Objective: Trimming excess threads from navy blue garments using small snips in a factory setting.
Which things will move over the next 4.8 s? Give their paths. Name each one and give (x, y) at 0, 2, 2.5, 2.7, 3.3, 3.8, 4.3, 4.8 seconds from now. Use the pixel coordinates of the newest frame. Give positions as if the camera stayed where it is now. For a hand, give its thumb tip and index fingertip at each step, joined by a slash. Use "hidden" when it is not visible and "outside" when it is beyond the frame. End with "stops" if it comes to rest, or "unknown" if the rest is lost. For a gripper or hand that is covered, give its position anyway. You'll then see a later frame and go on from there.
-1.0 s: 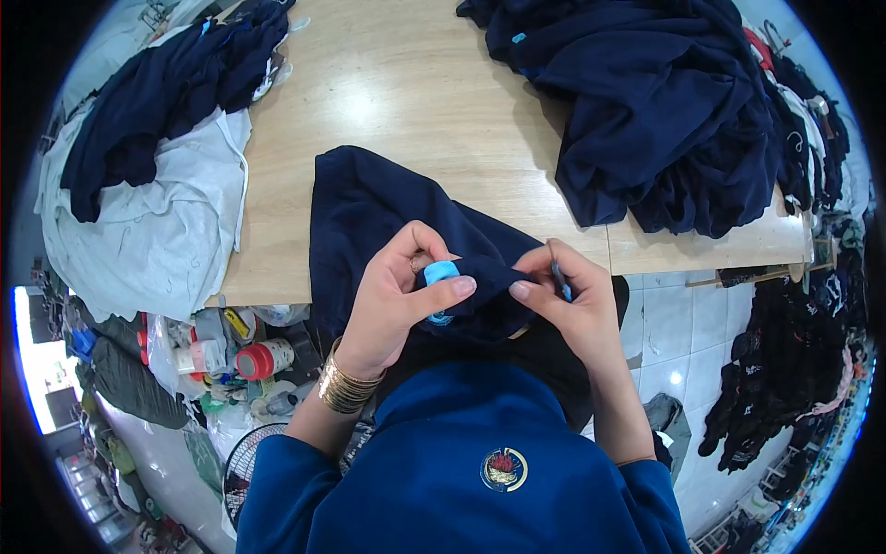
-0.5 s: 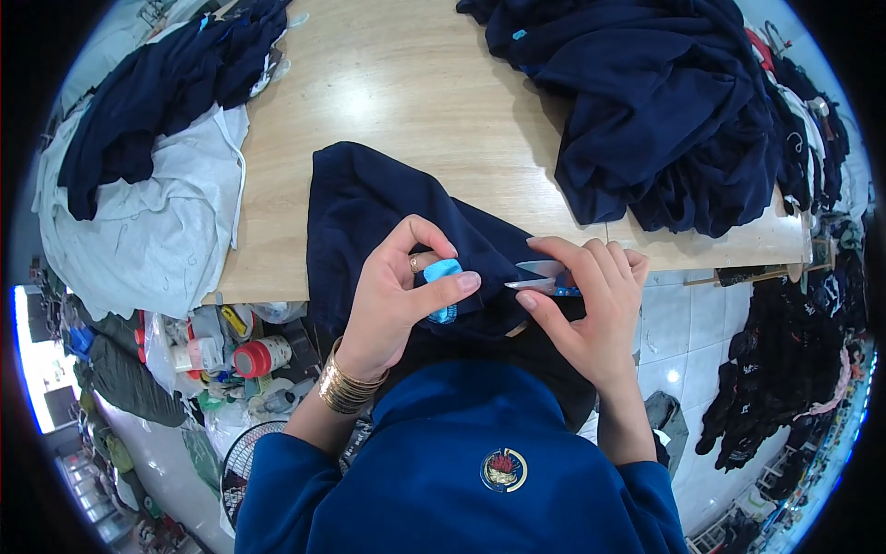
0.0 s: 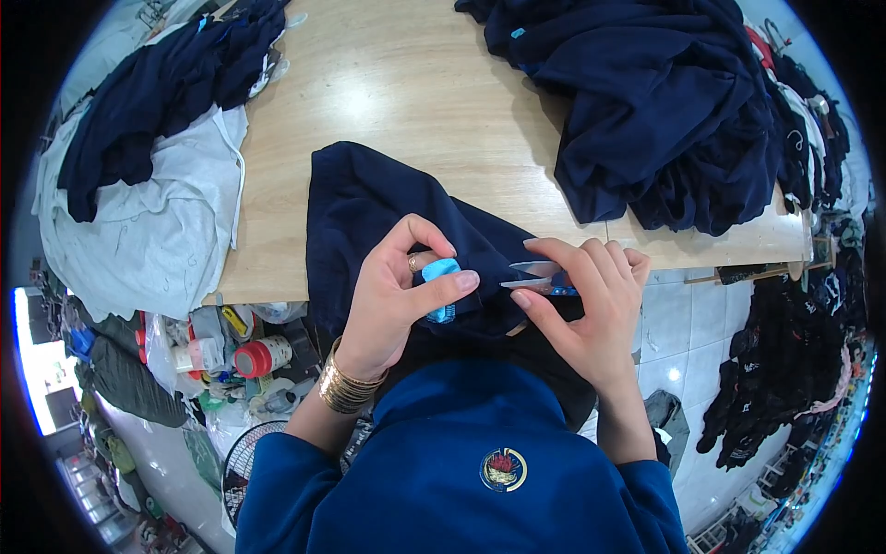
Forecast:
navy shorts with light blue trim: (408, 233) hidden (410, 232) (410, 230) (419, 229) (429, 229) stops
right hand: (515, 294)/(540, 250) (523, 293)/(544, 253) (517, 298)/(541, 259) (517, 296)/(541, 257) (507, 297)/(530, 284) stops

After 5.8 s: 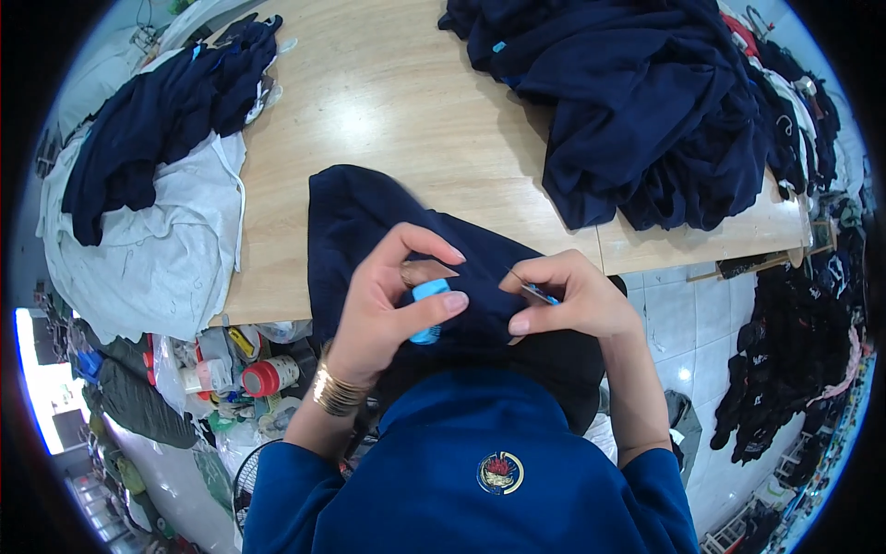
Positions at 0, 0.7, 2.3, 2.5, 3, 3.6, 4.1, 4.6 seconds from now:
small blue-handled thread snips: (540, 294) (506, 92) (501, 98) (550, 156) (472, 251) (456, 209) (559, 203) (570, 198)
navy shorts with light blue trim: (422, 249) (412, 227) (368, 181) (374, 158) (360, 163) (361, 170) (382, 187) (369, 189)
left hand: (460, 302)/(444, 252) (285, 158)/(301, 141) (287, 116)/(284, 101) (346, 179)/(349, 164) (442, 204)/(446, 196) (381, 213)/(365, 175) (325, 210)/(350, 194) (321, 216)/(341, 209)
right hand: (513, 333)/(508, 307) (508, 109)/(511, 92) (485, 99)/(490, 101) (524, 150)/(526, 151) (457, 243)/(456, 236) (453, 214)/(461, 200) (542, 188)/(542, 201) (550, 186)/(548, 192)

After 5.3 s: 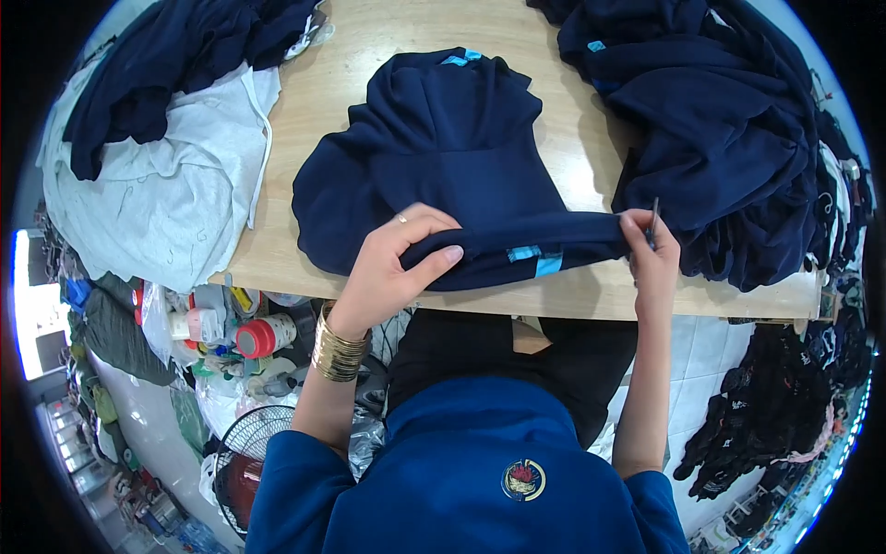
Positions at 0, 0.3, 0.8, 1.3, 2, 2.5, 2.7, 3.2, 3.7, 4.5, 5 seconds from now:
small blue-handled thread snips: (652, 230) (565, 278) (519, 254) (541, 240) (635, 189) (539, 291) (546, 337) (525, 317) (506, 279) (481, 259) (505, 276)
navy shorts with light blue trim: (436, 177) (433, 179) (435, 179) (434, 179) (460, 186) (443, 190) (442, 194) (446, 191) (444, 193) (437, 202) (446, 204)
left hand: (459, 253)/(455, 241) (463, 239)/(472, 237) (465, 239)/(480, 230) (464, 241)/(478, 233) (375, 223)/(387, 207) (369, 231)/(430, 207) (391, 249)/(431, 222) (421, 271)/(442, 259) (427, 269)/(439, 250) (360, 252)/(392, 232) (353, 251)/(410, 232)
right hand: (630, 219)/(629, 209) (538, 278)/(552, 234) (493, 271)/(526, 248) (516, 252)/(543, 232) (604, 177)/(607, 179) (503, 290)/(507, 273) (520, 323)/(512, 313) (498, 319)/(492, 297) (483, 278)/(484, 258) (450, 282)/(455, 252) (458, 284)/(482, 282)

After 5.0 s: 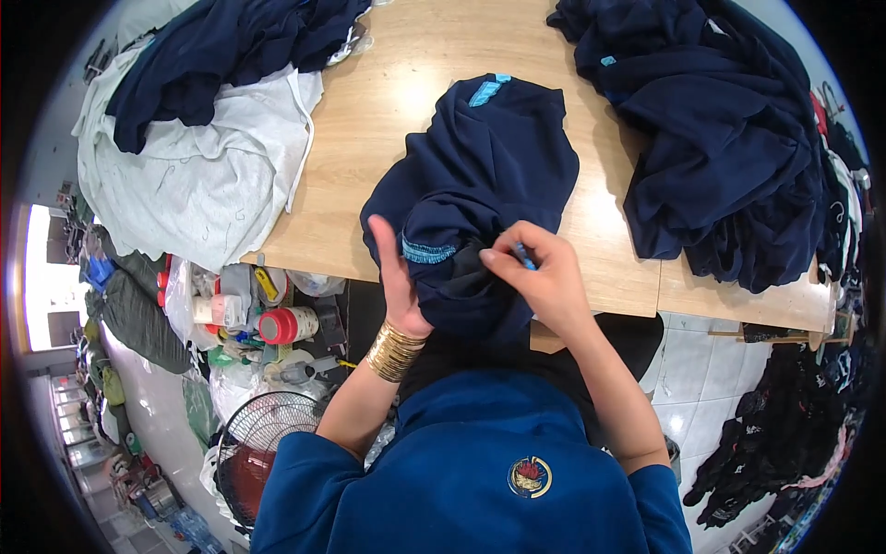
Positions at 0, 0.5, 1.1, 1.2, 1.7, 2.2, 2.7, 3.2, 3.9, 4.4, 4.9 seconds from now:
small blue-handled thread snips: (523, 256) (522, 286) (721, 250) (702, 232) (524, 327) (646, 237) (806, 161) (858, 194) (851, 179) (726, 188) (732, 225)
navy shorts with light blue trim: (473, 197) (474, 199) (502, 195) (514, 188) (524, 182) (530, 183) (617, 189) (660, 177) (640, 176) (569, 234) (589, 254)
left hand: (388, 228)/(441, 213) (396, 235)/(442, 217) (396, 235)/(403, 213) (408, 221)/(406, 206) (442, 241)/(443, 215) (509, 157)/(519, 174) (540, 93)/(583, 68) (375, 48)/(423, 41) (326, 75)/(338, 75) (467, 196)/(494, 167) (581, 269)/(586, 252)
right hand: (481, 260)/(503, 261) (490, 288)/(509, 294) (705, 232)/(707, 221) (694, 229)/(699, 218) (523, 311)/(531, 286) (603, 221)/(628, 192) (794, 171)/(794, 147) (839, 209)/(833, 190) (834, 207)/(827, 181) (708, 212)/(692, 200) (708, 228)/(711, 210)

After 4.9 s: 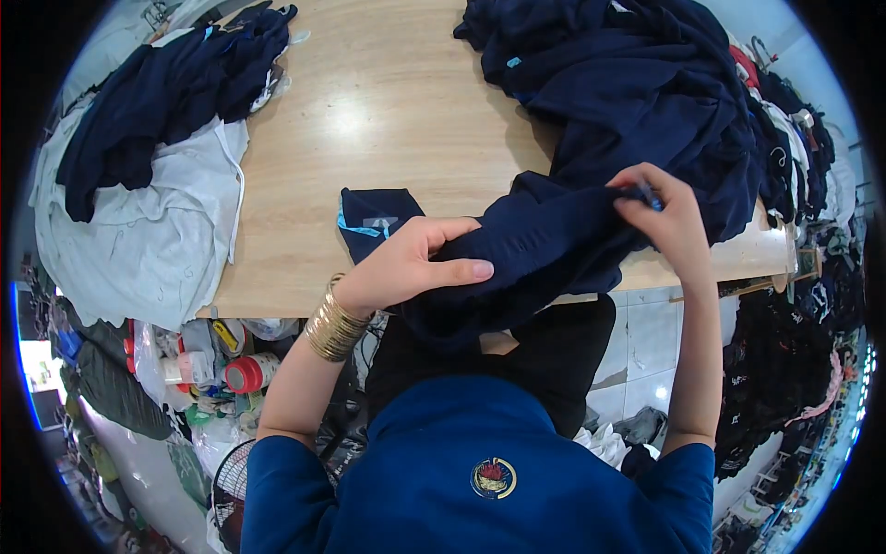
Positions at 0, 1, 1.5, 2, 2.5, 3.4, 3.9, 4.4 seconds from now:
small blue-handled thread snips: (648, 195) (554, 309) (680, 261) (689, 251) (655, 280) (657, 297) (700, 168) hidden
navy shorts with light blue trim: (505, 256) (504, 267) (500, 311) outside (180, 82) stops
navy shorts with white trim: hidden hidden hidden hidden hidden hidden (682, 151) (568, 200)
navy garment with bright blue stripe: hidden hidden hidden hidden hidden (616, 36) (621, 78) (621, 78)
left hand: (491, 273)/(499, 255) (517, 293)/(510, 294) (524, 302)/(540, 283) unknown
right hand: (622, 205)/(623, 186) (545, 323)/(568, 301) (662, 261)/(668, 240) (674, 243)/(677, 237) (640, 278)/(652, 270) (639, 290)/(654, 280) (678, 165)/(677, 177) (734, 34)/(739, 65)

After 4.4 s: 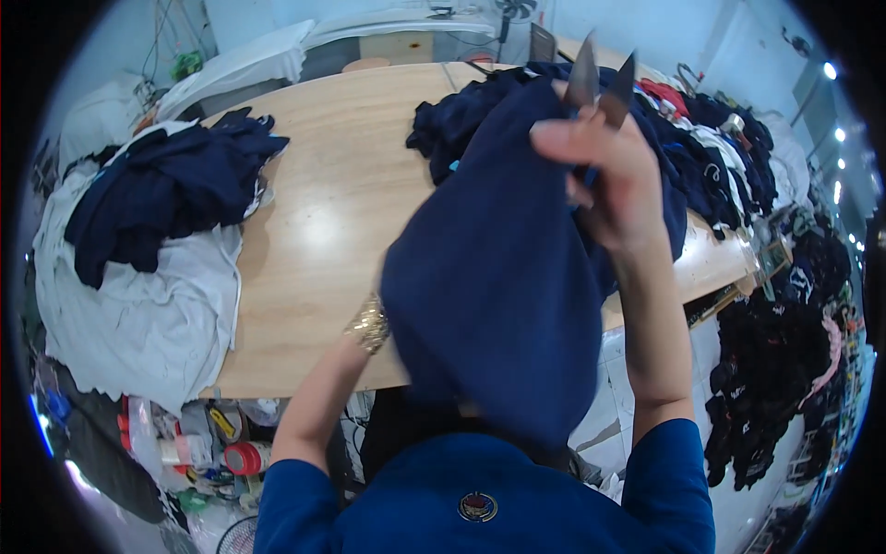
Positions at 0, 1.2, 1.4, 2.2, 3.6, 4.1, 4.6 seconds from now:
small blue-handled thread snips: (598, 108) (553, 318) (507, 294) (512, 370) (451, 358) (511, 292) (582, 304)
navy shorts with white trim: (498, 270) (370, 286) (370, 286) (370, 286) (345, 295) (356, 290) (392, 310)
left hand: (449, 237)/(431, 199) (340, 335)/(340, 330) (396, 292)/(392, 282) (334, 378)/(326, 353) (343, 343)/(349, 315) (362, 319)/(362, 330) (276, 358)/(273, 347)
right hand: (534, 128)/(550, 142) (535, 321)/(534, 315) (496, 296)/(501, 286) (500, 367)/(492, 354) (455, 348)/(438, 325) (488, 292)/(489, 299) (567, 296)/(567, 295)

